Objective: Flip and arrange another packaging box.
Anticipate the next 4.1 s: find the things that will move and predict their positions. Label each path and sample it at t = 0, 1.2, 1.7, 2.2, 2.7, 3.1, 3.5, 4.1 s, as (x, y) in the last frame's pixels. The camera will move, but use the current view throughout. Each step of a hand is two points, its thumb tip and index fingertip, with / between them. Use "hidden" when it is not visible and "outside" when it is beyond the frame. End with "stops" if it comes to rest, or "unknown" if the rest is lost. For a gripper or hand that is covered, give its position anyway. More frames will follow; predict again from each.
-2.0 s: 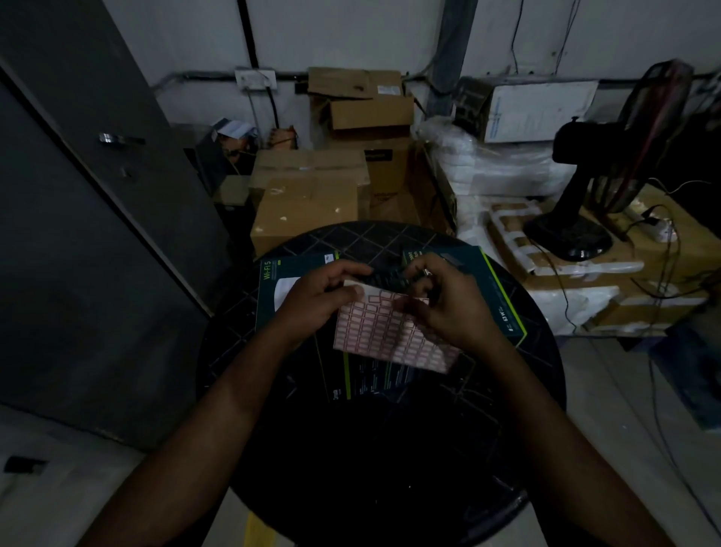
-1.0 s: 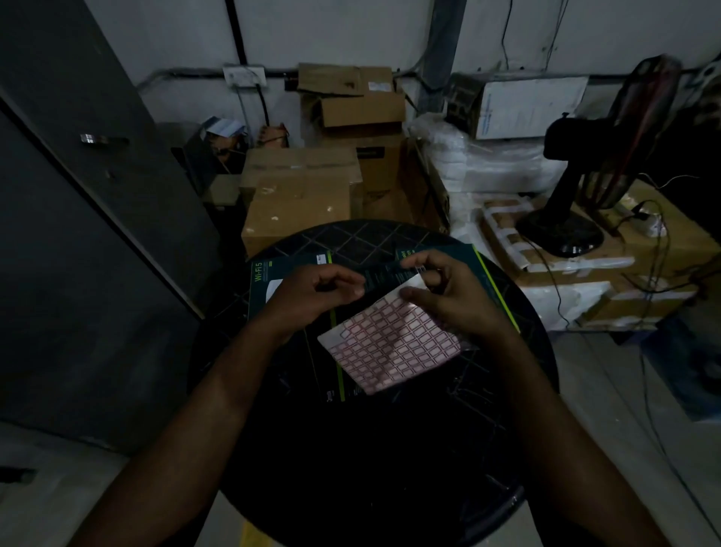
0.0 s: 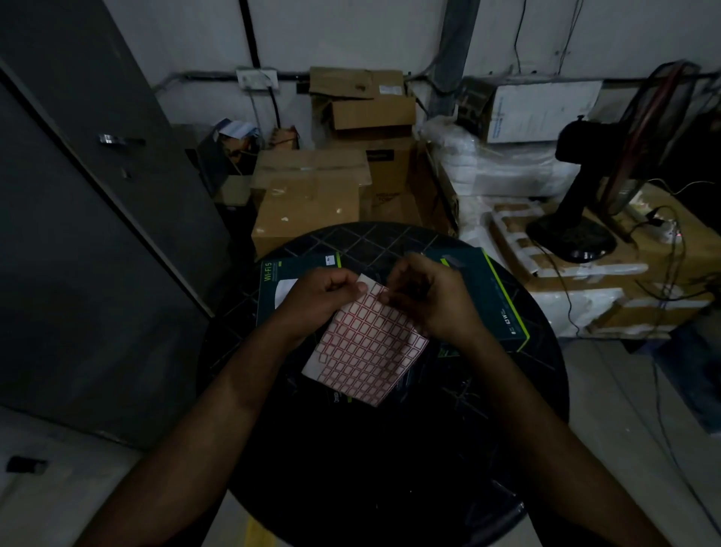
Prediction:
sheet of red-bordered label stickers: (366, 342) (346, 347) (347, 346) (351, 344) (385, 384) (391, 427) (383, 448) (383, 448)
dark green Omada Wi-Fi box: (381, 323) (376, 318) (377, 319) (378, 321) (387, 320) (389, 329) (388, 331) (386, 337)
small label sticker: hidden hidden (370, 297) (390, 279) (400, 312) (408, 335) (414, 356) hidden
left hand: (361, 287)/(366, 296) (359, 292)/(357, 272) (364, 298)/(360, 276) (359, 297)/(360, 278) (359, 304)/(375, 282) (360, 315)/(376, 287) (370, 321)/(372, 291) (377, 312)/(382, 299)
right hand: (382, 298)/(390, 285) (367, 300)/(370, 281) (376, 295)/(371, 289) (390, 277)/(394, 290) (404, 333)/(404, 340) (423, 403)/(425, 418) (425, 359)/(421, 362) (405, 307)/(407, 302)

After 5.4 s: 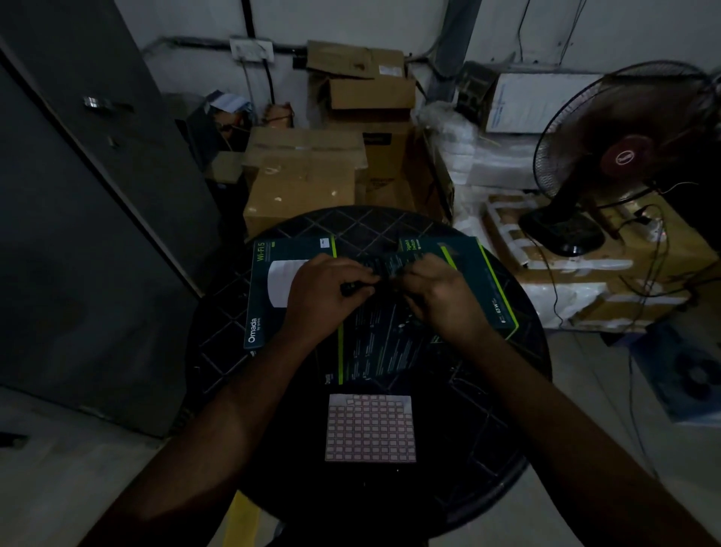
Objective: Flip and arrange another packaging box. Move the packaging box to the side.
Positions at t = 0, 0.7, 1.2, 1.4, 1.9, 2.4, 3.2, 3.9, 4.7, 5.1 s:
dark green Omada Wi-Fi box: (379, 317) (380, 318) (384, 321) (383, 321) (380, 320) (383, 319) (379, 322) (331, 325) (358, 311) (427, 285)
small label sticker: hidden (393, 288) (396, 292) (396, 292) (397, 291) (394, 294) (392, 344) hidden hidden hidden
left hand: (373, 287)/(378, 277) (374, 291)/(378, 282) (375, 296)/(380, 286) (367, 305)/(372, 285) (340, 304)/(337, 291) (318, 285)/(326, 273) (288, 293)/(301, 297) (265, 316)/(245, 300) (342, 347)/(337, 296) (427, 312)/(416, 276)
right hand: (399, 286)/(396, 285) (403, 288)/(402, 279) (413, 290)/(403, 283) (411, 295)/(407, 281) (430, 293)/(433, 285) (468, 276)/(457, 269) (467, 256)/(438, 273) (402, 344)/(389, 308) (385, 330)/(384, 295) (441, 301)/(444, 271)

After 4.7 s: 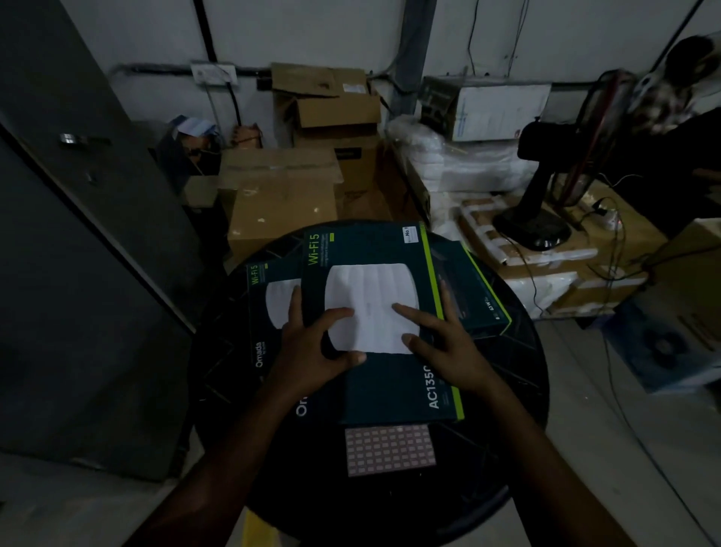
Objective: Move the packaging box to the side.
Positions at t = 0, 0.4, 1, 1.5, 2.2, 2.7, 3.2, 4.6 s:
dark green Omada Wi-Fi box: (375, 324) (430, 293) (453, 276) stops
dark green Omada Wi-Fi box: (283, 312) (283, 312) (283, 312) (283, 312) (296, 314) (297, 311) (316, 303) (361, 337)
left hand: (365, 360)/(353, 312) (436, 317)/(418, 284) (449, 294)/(423, 266) (451, 288)/(418, 264) (322, 347)/(320, 330) (282, 376)/(277, 346) (285, 334)/(278, 281) (344, 319)/(340, 309)
right hand: (404, 339)/(398, 306) (446, 305)/(444, 277) (469, 287)/(465, 266) (472, 286)/(471, 263) (368, 326)/(360, 313) (321, 378)/(325, 330) (348, 324)/(350, 274) (368, 314)/(365, 302)

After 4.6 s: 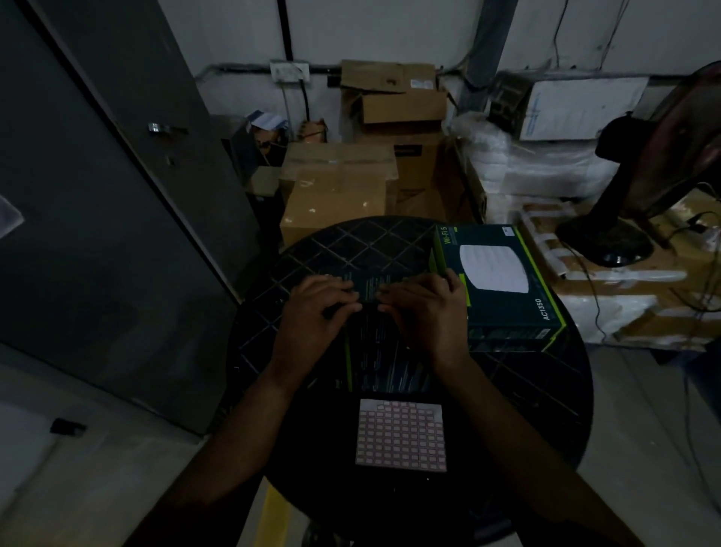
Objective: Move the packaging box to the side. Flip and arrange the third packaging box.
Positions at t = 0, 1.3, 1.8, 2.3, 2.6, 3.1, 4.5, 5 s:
sheet of red-bordered label stickers: (401, 435) (401, 435) (399, 423) (396, 410) (384, 358) (389, 339) stops
dark green Omada Wi-Fi box: (381, 329) (393, 326) (397, 321) (399, 321) (399, 317) (391, 320) (391, 330) (390, 333)
left hand: (358, 306)/(356, 297) (374, 302)/(407, 275) (389, 298)/(407, 274) (385, 300)/(410, 282) (396, 295)/(405, 277) (395, 291)/(399, 294) (394, 304)/(403, 303) (392, 305)/(403, 298)
right hand: (382, 305)/(381, 293) (419, 407)/(429, 403) unknown

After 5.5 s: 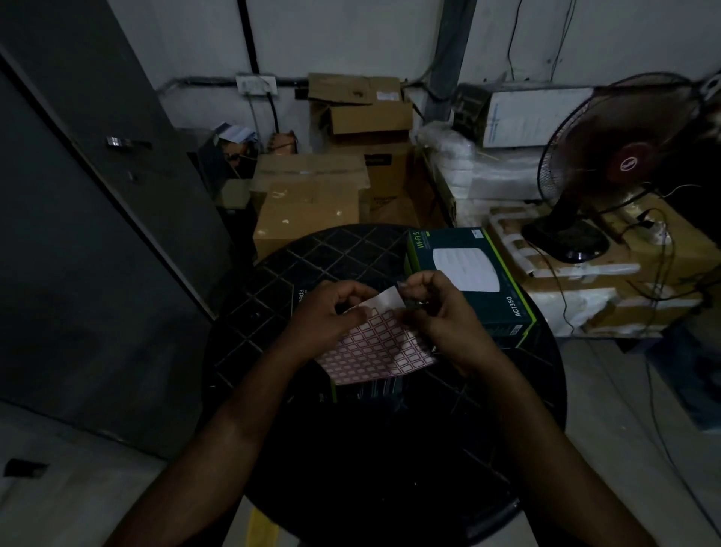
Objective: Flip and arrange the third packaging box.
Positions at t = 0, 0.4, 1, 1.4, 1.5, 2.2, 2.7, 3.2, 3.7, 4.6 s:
sheet of red-bordered label stickers: (375, 341) (367, 374) (383, 434) stops
small label sticker: (401, 284) (411, 310) (411, 334) (410, 351) (405, 334) hidden hidden hidden (374, 300) hidden
left hand: (371, 309)/(377, 296) (356, 319)/(377, 290) (349, 327)/(378, 296) (346, 323)/(377, 297) (347, 324)/(378, 299) (364, 336)/(373, 304) (382, 321)/(377, 297) (374, 307)/(372, 289) (370, 303)/(373, 288) (362, 319)/(366, 290)
right hand: (398, 311)/(404, 290) (393, 350)/(413, 317) (411, 418)/(430, 392) (421, 369)/(416, 353) (418, 348)/(411, 340) (382, 325)/(375, 322) (379, 316)/(375, 299) (381, 318)/(369, 291) (399, 319)/(384, 305) (385, 308)/(376, 299)

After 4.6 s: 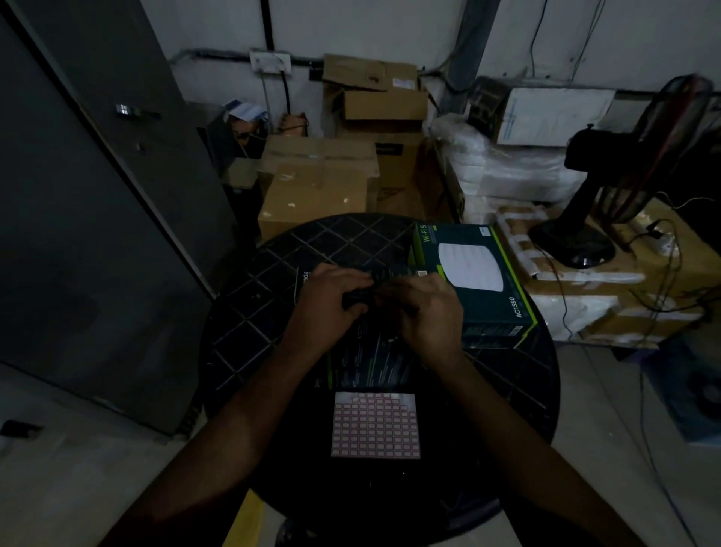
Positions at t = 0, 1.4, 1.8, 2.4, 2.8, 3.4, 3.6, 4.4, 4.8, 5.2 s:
dark green Omada Wi-Fi box: (368, 327) (370, 320) (372, 322) (362, 300) (367, 317) (338, 325) (342, 324) (362, 296) (370, 292) (374, 304)
left hand: (364, 308)/(371, 279) (313, 296)/(316, 281) (302, 297)/(307, 285) (316, 293)/(303, 248) (334, 314)/(338, 263) (279, 332)/(281, 293) (296, 328)/(298, 285) (346, 288)/(328, 221) (344, 300)/(325, 233) (360, 304)/(366, 249)
right hand: (388, 299)/(380, 290) (423, 290)/(426, 281) (442, 308)/(449, 289) (394, 315)/(401, 269) (367, 318)/(370, 263) (397, 338)/(393, 285) (394, 335)/(388, 282) (398, 288)/(388, 229) (385, 289)/(366, 240) (381, 284)/(372, 249)

